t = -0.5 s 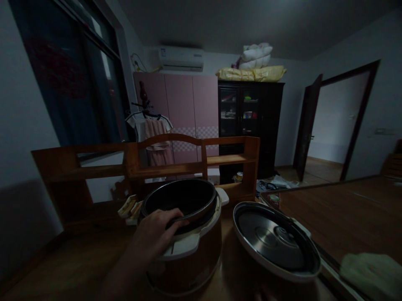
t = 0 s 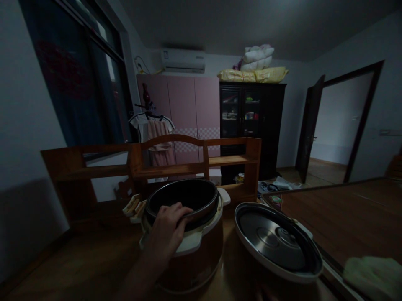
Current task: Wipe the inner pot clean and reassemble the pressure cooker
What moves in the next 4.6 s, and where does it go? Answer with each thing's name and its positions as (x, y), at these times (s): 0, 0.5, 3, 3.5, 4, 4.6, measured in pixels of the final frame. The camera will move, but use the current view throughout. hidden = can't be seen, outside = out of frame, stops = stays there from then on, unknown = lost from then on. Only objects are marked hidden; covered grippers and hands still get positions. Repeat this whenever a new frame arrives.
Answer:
black inner pot: (183, 203) (182, 204) hidden hidden outside (49, 269)

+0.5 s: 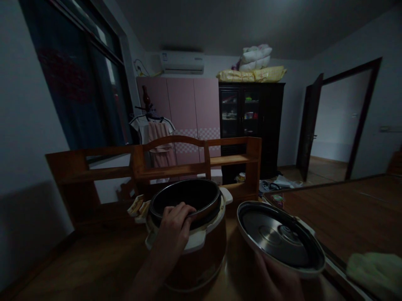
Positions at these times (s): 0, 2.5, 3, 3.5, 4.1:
black inner pot: (185, 203) outside hidden outside (58, 268)

